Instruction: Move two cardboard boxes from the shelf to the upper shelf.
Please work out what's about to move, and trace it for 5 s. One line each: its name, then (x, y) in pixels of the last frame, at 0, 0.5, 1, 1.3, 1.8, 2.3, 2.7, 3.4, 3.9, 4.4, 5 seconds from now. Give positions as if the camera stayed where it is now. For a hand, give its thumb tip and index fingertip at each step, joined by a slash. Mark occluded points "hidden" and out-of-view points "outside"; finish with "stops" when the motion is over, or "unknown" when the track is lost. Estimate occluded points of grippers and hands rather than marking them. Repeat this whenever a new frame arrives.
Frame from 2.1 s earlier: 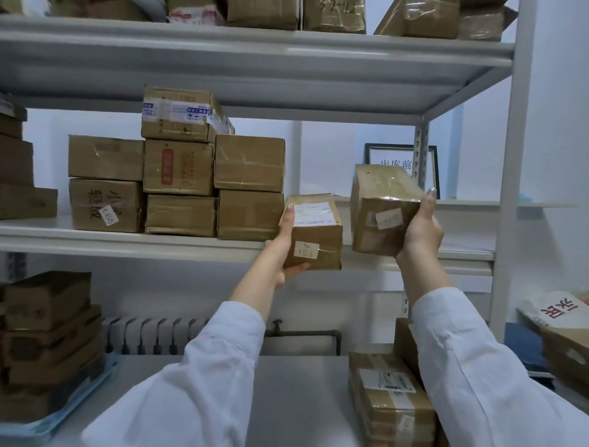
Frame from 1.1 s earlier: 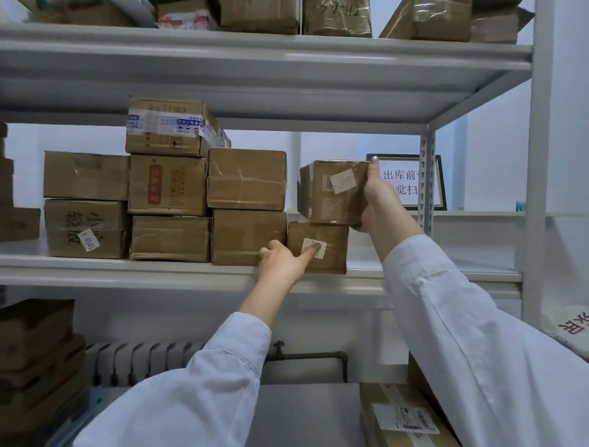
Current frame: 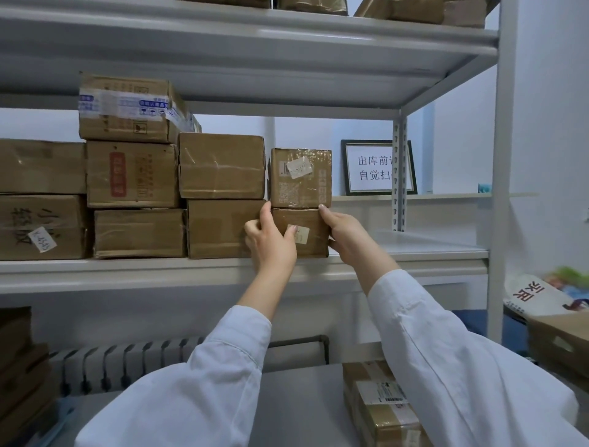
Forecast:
K-9115 box with red-printed white tape: (381, 404) (381, 404) (381, 404) (381, 404) (393, 403) (383, 395) (358, 392) (293, 387) (253, 315) (179, 272) (91, 155)
left hand: (292, 223)/(265, 200) (289, 242)/(277, 233) (328, 303)/(330, 305) (341, 336)/(345, 336) (375, 391)/(373, 400) (367, 369)/(372, 392) (337, 353)/(336, 378) (213, 343)/(257, 394) (191, 300)/(200, 325) (68, 255)/(153, 264) outside/(57, 149)
right hand: (317, 206)/(309, 215) (331, 238)/(329, 236) (355, 303)/(355, 308) (364, 341)/(370, 347) (379, 379)/(402, 382) (383, 368)/(402, 371) (364, 358)/(380, 363) (365, 329)/(350, 357) (340, 288)/(332, 308) (293, 239)/(291, 269) (258, 157)/(275, 156)

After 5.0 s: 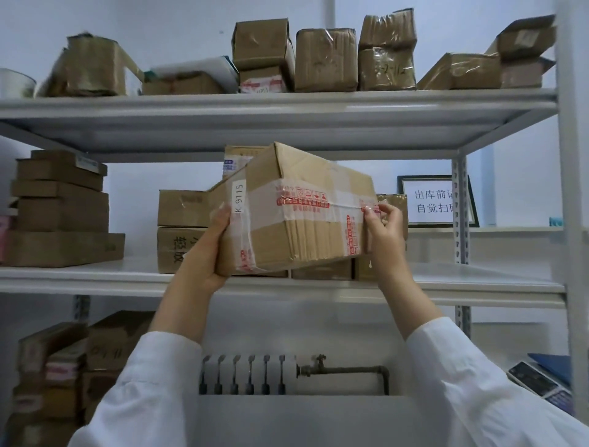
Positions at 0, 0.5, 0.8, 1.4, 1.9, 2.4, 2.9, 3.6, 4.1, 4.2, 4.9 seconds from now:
K-9115 box with red-printed white tape: (293, 212) (319, 170) (331, 154) (339, 156) (337, 148) (336, 145) (323, 152) (318, 155) stops
left hand: (231, 208)/(255, 205) (302, 162)/(290, 159) (325, 141)/(300, 144) (328, 144)/(318, 140) (335, 131)/(320, 132) (323, 123)/(298, 130) (301, 147)/(295, 143) (295, 166)/(298, 183) (294, 169)/(272, 171) (295, 170)/(273, 172) (295, 175)/(273, 175)
right hand: (368, 207)/(375, 204) (383, 157)/(379, 152) (396, 138)/(383, 141) (390, 153)/(367, 157) (386, 146)/(368, 152) (365, 127)/(362, 119) (347, 142)/(342, 144) (350, 139)/(344, 158) (344, 143)/(343, 150) (343, 144)/(343, 151) (346, 156)/(344, 160)

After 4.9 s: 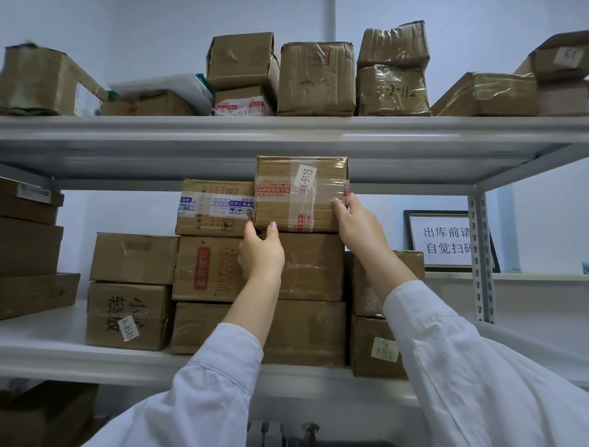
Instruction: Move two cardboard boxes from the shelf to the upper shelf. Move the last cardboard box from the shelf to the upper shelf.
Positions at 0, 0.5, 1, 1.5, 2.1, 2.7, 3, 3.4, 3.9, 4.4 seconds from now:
small glossy taped box with white sticker: (372, 288) (372, 288) (382, 282) (379, 278) stops
left hand: (269, 220)/(244, 218) (290, 241)/(250, 238) (312, 258)/(270, 247) (388, 325)/(343, 278) (379, 329)/(347, 288) (387, 365)/(393, 370) (427, 418)/(441, 423) outside outside outside
right hand: (339, 197)/(337, 201) (390, 241)/(407, 243) (392, 242)/(403, 238) (403, 261)/(392, 267) (406, 274)/(411, 272) (421, 347)/(440, 333) (465, 410)/(460, 417) outside outside outside

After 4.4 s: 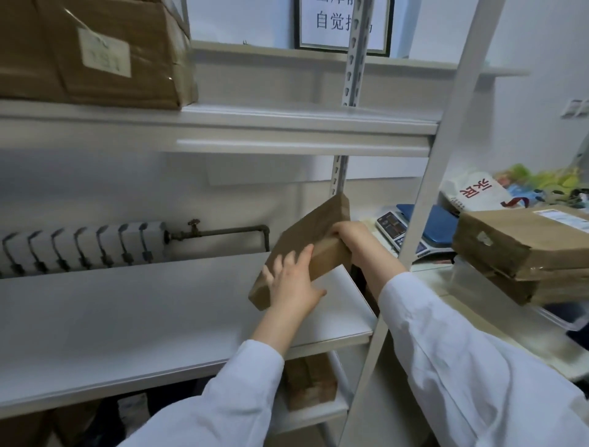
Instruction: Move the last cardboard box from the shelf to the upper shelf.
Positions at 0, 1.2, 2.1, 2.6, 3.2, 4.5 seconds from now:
large flat cardboard box with shipping label: (304, 247) hidden hidden hidden outside hidden
left hand: (322, 284)/(307, 240) outside outside outside (164, 7)/outside (80, 12)/outside
right hand: (331, 233)/(333, 233) (258, 62)/(330, 40) outside (180, 1)/outside (205, 38)/(189, 15) outside

